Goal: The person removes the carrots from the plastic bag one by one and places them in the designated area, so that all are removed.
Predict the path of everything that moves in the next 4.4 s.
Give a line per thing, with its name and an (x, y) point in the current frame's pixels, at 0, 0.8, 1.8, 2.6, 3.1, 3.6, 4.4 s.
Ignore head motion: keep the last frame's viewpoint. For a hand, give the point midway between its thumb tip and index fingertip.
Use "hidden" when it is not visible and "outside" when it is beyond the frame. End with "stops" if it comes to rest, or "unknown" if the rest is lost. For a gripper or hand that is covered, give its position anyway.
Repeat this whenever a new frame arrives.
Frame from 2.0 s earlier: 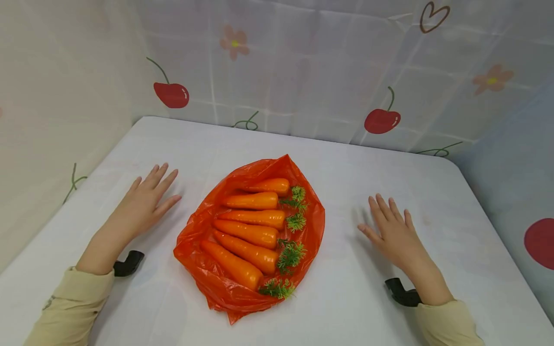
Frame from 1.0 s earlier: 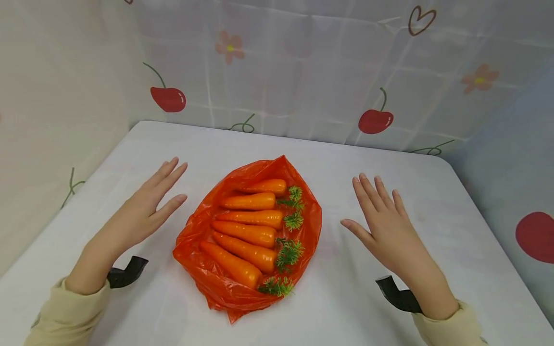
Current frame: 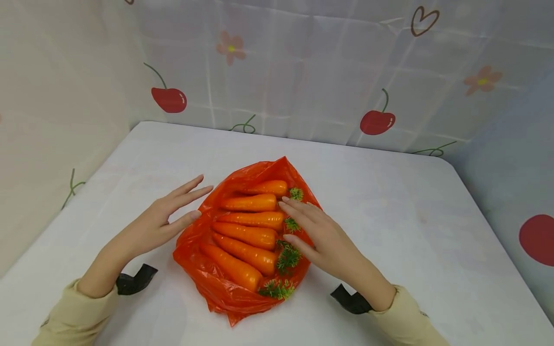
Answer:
orange carrot with green top: (256, 219) (256, 219) (256, 219) (255, 219) (257, 216) (278, 203) (342, 180)
left hand: (208, 203) (210, 218) (204, 224) (203, 220) stops
right hand: (284, 222) (272, 217) (276, 220) (275, 220) (278, 219) (300, 207) (360, 183)

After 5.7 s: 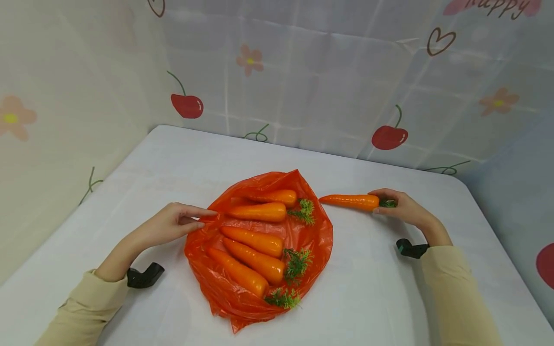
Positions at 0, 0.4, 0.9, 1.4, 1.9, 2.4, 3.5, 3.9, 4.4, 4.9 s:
right hand: (372, 202) (378, 203) (379, 200) (380, 200) (380, 199) (374, 194) (284, 199) (278, 207) (276, 213) (277, 215)

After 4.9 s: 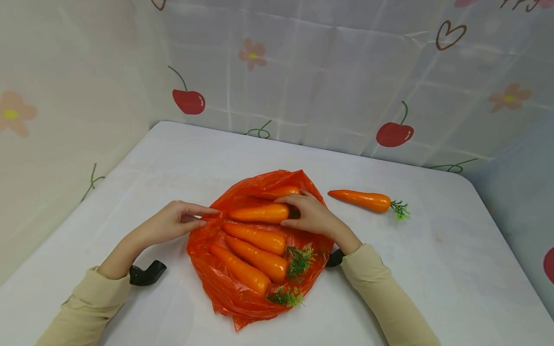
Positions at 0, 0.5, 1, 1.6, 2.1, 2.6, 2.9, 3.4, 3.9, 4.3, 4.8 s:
orange carrot with green top: (264, 212) (266, 211) (269, 208) (281, 197) (296, 181) (310, 171) (311, 165) (337, 160) (369, 182) (382, 200) (378, 211)
right hand: (279, 213) (282, 211) (286, 208) (300, 198) (317, 186) (332, 176) (333, 170) (358, 166) (389, 188) (401, 203) (400, 215)

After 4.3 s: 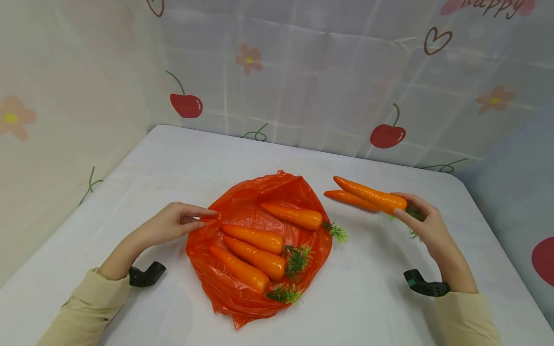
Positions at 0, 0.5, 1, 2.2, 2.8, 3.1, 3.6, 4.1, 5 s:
orange carrot with green top: (377, 198) (373, 209) (365, 220) (365, 216) (364, 214) (365, 219) stops
right hand: (395, 201) (394, 213) (387, 220) (387, 217) (390, 215) (391, 215) (390, 216) (389, 217) (381, 204)

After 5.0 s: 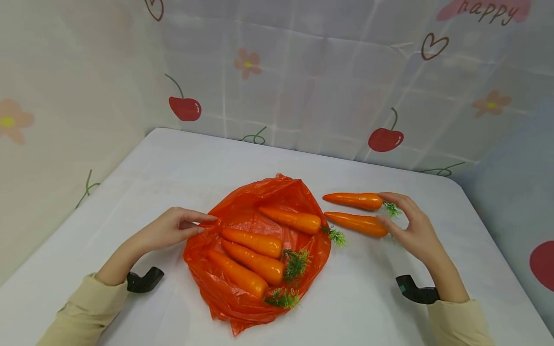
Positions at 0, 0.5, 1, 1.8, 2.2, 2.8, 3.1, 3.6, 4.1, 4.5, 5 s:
orange carrot with green top: (296, 220) (296, 220) (296, 220) (295, 220) (295, 220) (293, 220) (293, 219) (299, 216) (310, 208) (325, 202) (360, 209)
right hand: (380, 207) (341, 207) (311, 217) (309, 225) (308, 227) (306, 225) (307, 223) (314, 216) (327, 208) (346, 205) (381, 213)

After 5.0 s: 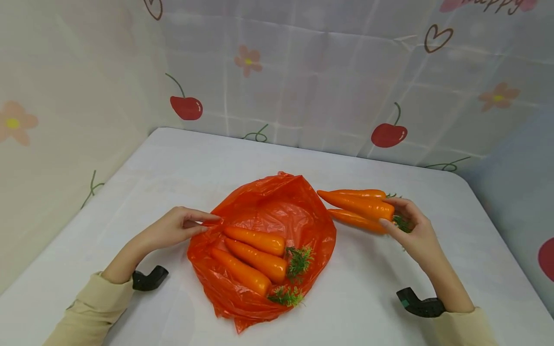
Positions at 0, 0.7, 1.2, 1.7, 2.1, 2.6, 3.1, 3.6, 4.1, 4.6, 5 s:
orange carrot with green top: (363, 206) (384, 227) (379, 241) (376, 249) (375, 250) (374, 250) (374, 248) (375, 249) (375, 251) (374, 262) (374, 262)
right hand: (384, 210) (410, 230) (402, 242) (397, 246) (396, 248) (393, 249) (394, 247) (400, 247) (403, 249) (406, 249) (408, 248)

